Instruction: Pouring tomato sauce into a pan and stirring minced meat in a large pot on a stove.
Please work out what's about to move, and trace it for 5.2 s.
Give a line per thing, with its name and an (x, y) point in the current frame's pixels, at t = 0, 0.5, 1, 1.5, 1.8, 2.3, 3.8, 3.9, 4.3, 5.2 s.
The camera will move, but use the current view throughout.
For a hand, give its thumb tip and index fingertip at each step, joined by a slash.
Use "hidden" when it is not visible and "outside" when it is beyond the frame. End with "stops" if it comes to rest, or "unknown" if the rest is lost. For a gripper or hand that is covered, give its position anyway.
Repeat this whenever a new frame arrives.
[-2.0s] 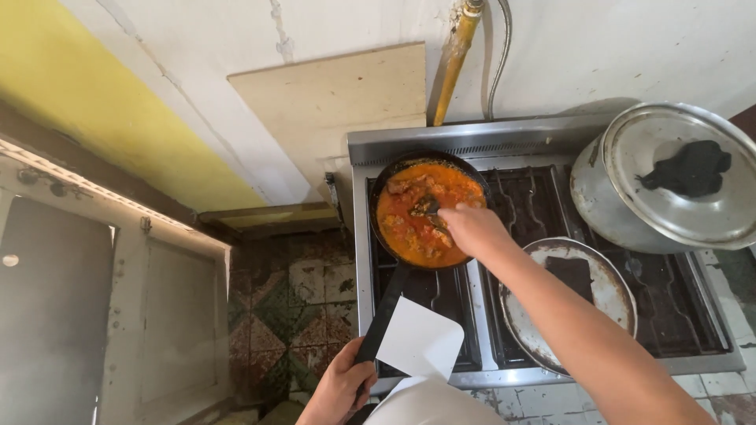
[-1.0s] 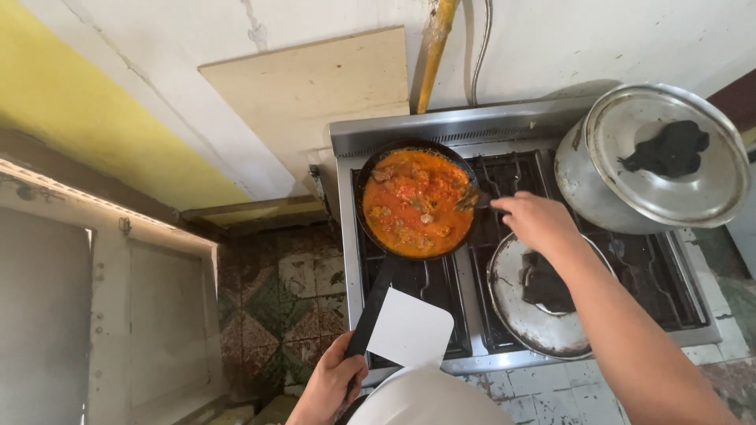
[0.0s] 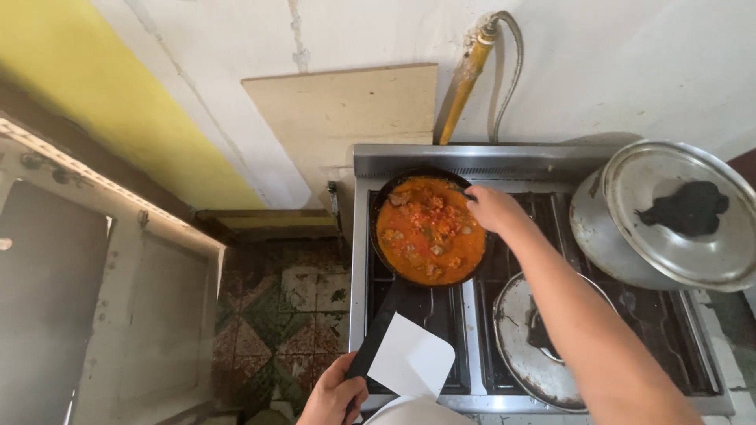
black frying pan: (430, 228) (425, 227) (425, 220) (424, 224) (423, 226) (422, 237) (396, 246) (407, 244) (434, 229) (416, 225)
black slotted spatula: (469, 196) (435, 204) (475, 230) (472, 252) (475, 253) (501, 292) (548, 310) (542, 303) (490, 260) (451, 216)
left hand: (365, 375)/(369, 356) (358, 373)/(366, 352) (347, 359)/(359, 343) (355, 363)/(356, 364) (358, 362)/(365, 358) (363, 376)/(373, 372) (317, 392)/(328, 388) (328, 387)/(326, 400) (363, 359)/(373, 357) (356, 369)/(359, 350)
right hand: (470, 201)/(467, 193) (449, 214)/(444, 208) (492, 248)/(485, 234) (480, 276)/(482, 253) (484, 282)/(486, 265) (505, 327)/(509, 309) (556, 346)/(553, 325) (550, 338)/(545, 317) (505, 286)/(500, 265) (465, 232)/(463, 218)

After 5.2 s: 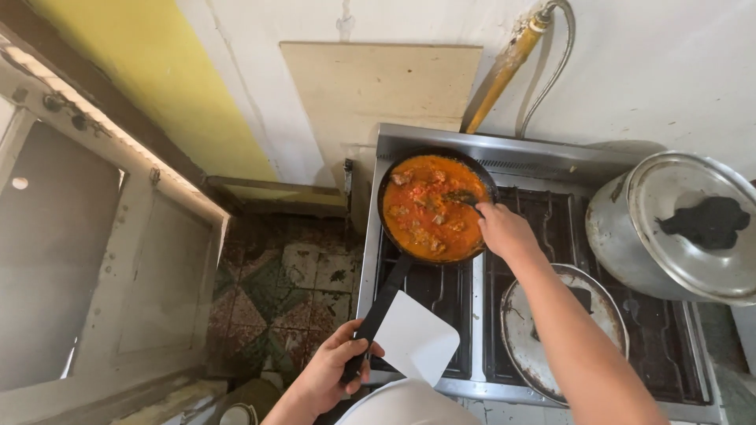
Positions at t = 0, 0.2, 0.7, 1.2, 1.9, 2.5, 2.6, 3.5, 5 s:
black slotted spatula: (470, 202) (480, 229) (430, 206) (419, 191) (408, 217) (468, 237) (462, 225) (457, 194) (433, 191)
right hand: (484, 218)/(481, 205) (498, 240)/(493, 231) (438, 221)/(437, 209) (432, 208)/(426, 197) (440, 226)/(414, 220) (496, 241)/(474, 236) (482, 237)/(465, 227) (470, 205)/(463, 194) (449, 209)/(440, 198)

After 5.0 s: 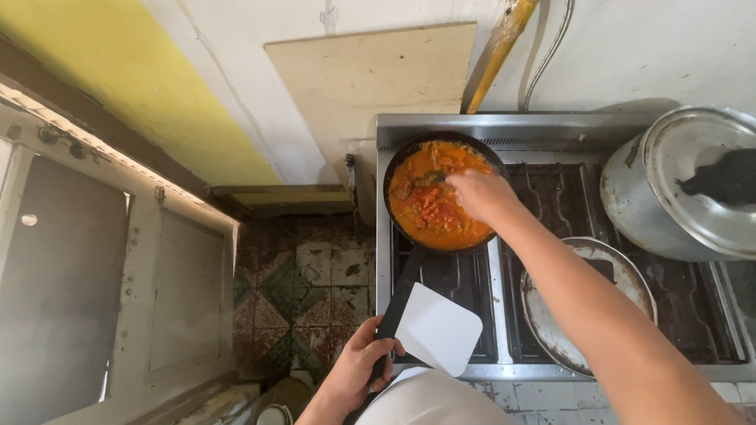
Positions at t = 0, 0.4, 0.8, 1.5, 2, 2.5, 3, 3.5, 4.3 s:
black slotted spatula: (442, 178) (488, 215) (503, 225) (502, 189) (506, 202) (497, 205) (482, 239) (478, 234) (503, 209)
left hand: (391, 337)/(396, 317) (390, 335)/(394, 318) (391, 335)/(395, 319) (389, 334)/(393, 320) (391, 333)/(396, 319) (392, 332)/(397, 321) (390, 335)/(395, 319) (392, 333)/(394, 322) (352, 326)/(359, 324)
right hand: (460, 196)/(449, 185) (505, 237)/(498, 219) (523, 246)/(511, 228) (521, 205)/(511, 191) (526, 217)/(516, 202) (514, 225)/(502, 210) (494, 266)/(499, 253) (489, 269)/(490, 268) (510, 238)/(512, 224)

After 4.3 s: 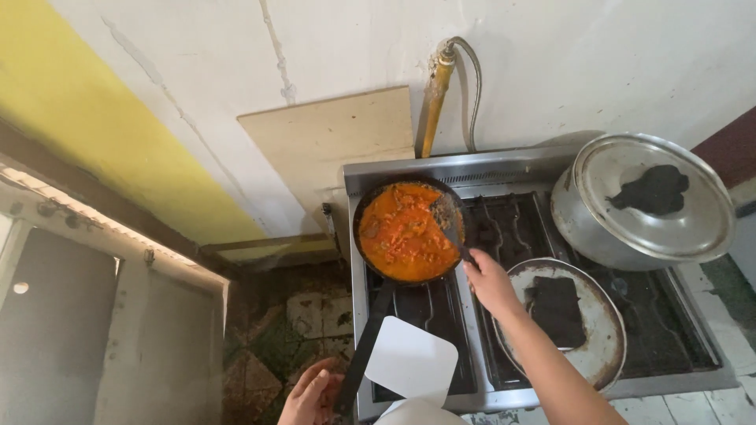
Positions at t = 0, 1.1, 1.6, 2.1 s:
black slotted spatula: (457, 237) (460, 231) (462, 238) (519, 305)
left hand: (325, 361)/(334, 361) (317, 388)/(319, 381) unknown
right hand: (466, 263)/(469, 251) (464, 268)/(458, 268) (469, 277)/(457, 286) (529, 324)/(520, 337)

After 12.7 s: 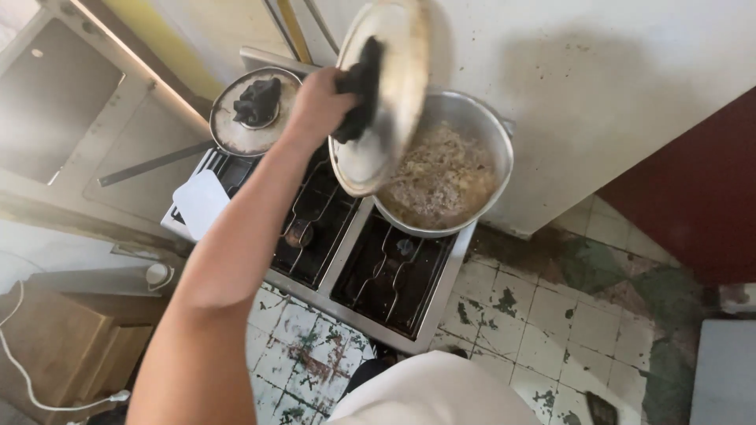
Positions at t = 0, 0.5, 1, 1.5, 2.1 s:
black slotted spatula: hidden hidden (551, 360) (576, 277) (430, 149)
large aluminium pot lid: (380, 94) (300, 168) (310, 225) stops
crumpled black cloth: (359, 90) (286, 169) (321, 219) (320, 215) (373, 180)
left hand: (354, 102)/(351, 89) (289, 177)/(288, 166) (306, 218)/(310, 216) (305, 211)/(305, 212) (375, 190)/(367, 188)

